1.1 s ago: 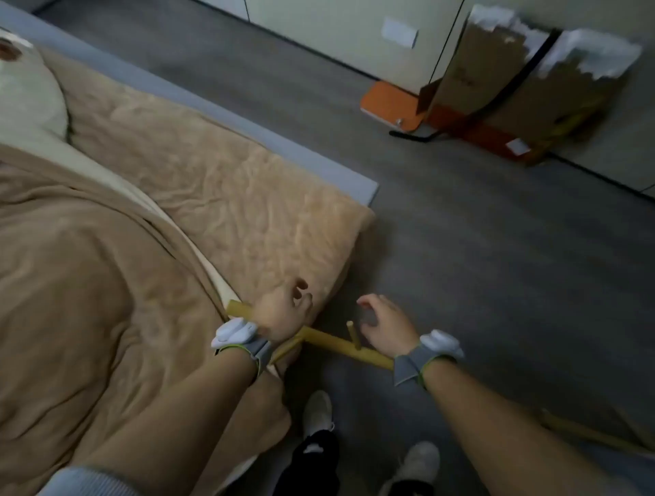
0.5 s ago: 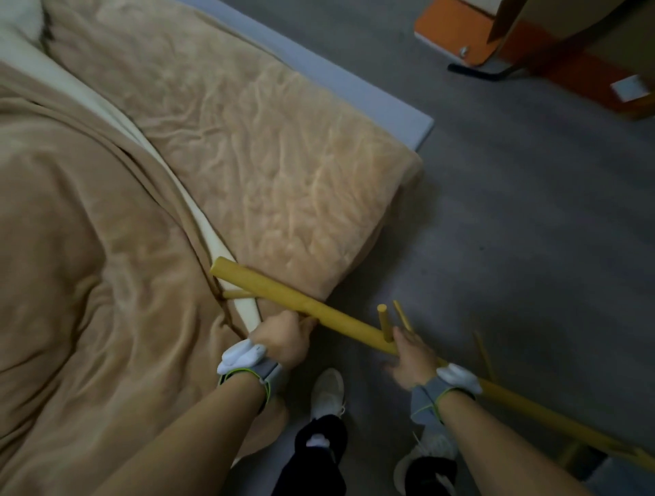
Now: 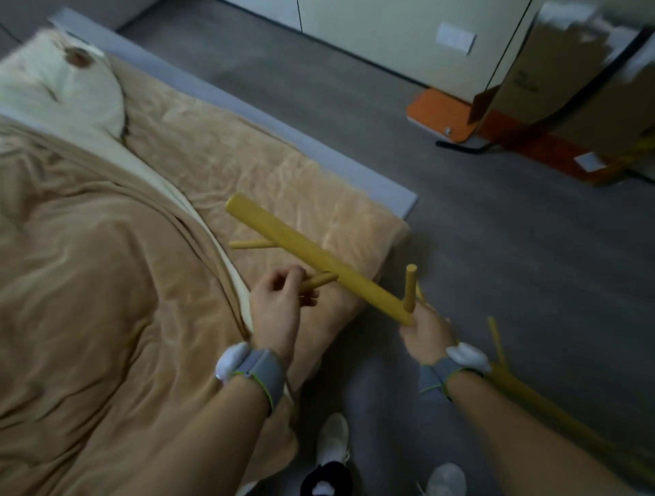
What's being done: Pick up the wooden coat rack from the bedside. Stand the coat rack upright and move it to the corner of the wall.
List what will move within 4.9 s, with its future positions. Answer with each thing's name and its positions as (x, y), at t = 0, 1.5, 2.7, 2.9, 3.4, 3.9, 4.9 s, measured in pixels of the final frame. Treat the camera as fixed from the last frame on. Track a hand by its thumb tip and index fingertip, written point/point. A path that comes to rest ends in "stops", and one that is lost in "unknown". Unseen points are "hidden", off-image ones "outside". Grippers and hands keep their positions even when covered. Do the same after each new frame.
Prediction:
yellow wooden coat rack: (496, 376) hidden hidden hidden hidden hidden outside
left hand: (296, 270)/(306, 275) outside unknown

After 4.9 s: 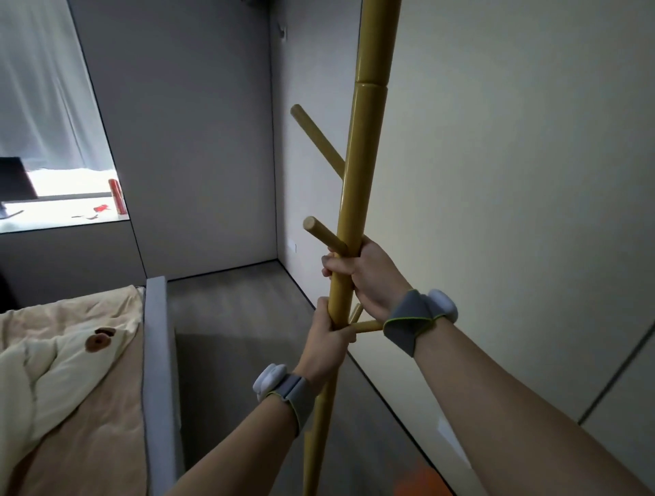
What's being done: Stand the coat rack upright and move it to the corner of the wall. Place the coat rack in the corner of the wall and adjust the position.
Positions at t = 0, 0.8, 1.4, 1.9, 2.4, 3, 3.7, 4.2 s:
yellow wooden coat rack: (342, 286) (323, 199) (285, 177) (281, 163) (267, 164) stops
left hand: (356, 335)/(347, 313) (333, 208)/(332, 207) (292, 183)/(292, 184) (285, 169)/(286, 167) (272, 167)/(271, 166) (264, 166)/(262, 168) (259, 176)/(260, 175) (263, 168)/(262, 169)
right hand: (324, 262)/(328, 248) (313, 189)/(316, 184) (280, 155)/(278, 159) (276, 146)/(277, 150) (262, 147)/(263, 148) (254, 142)/(255, 143) (257, 155)/(261, 158) (257, 159)/(260, 160)

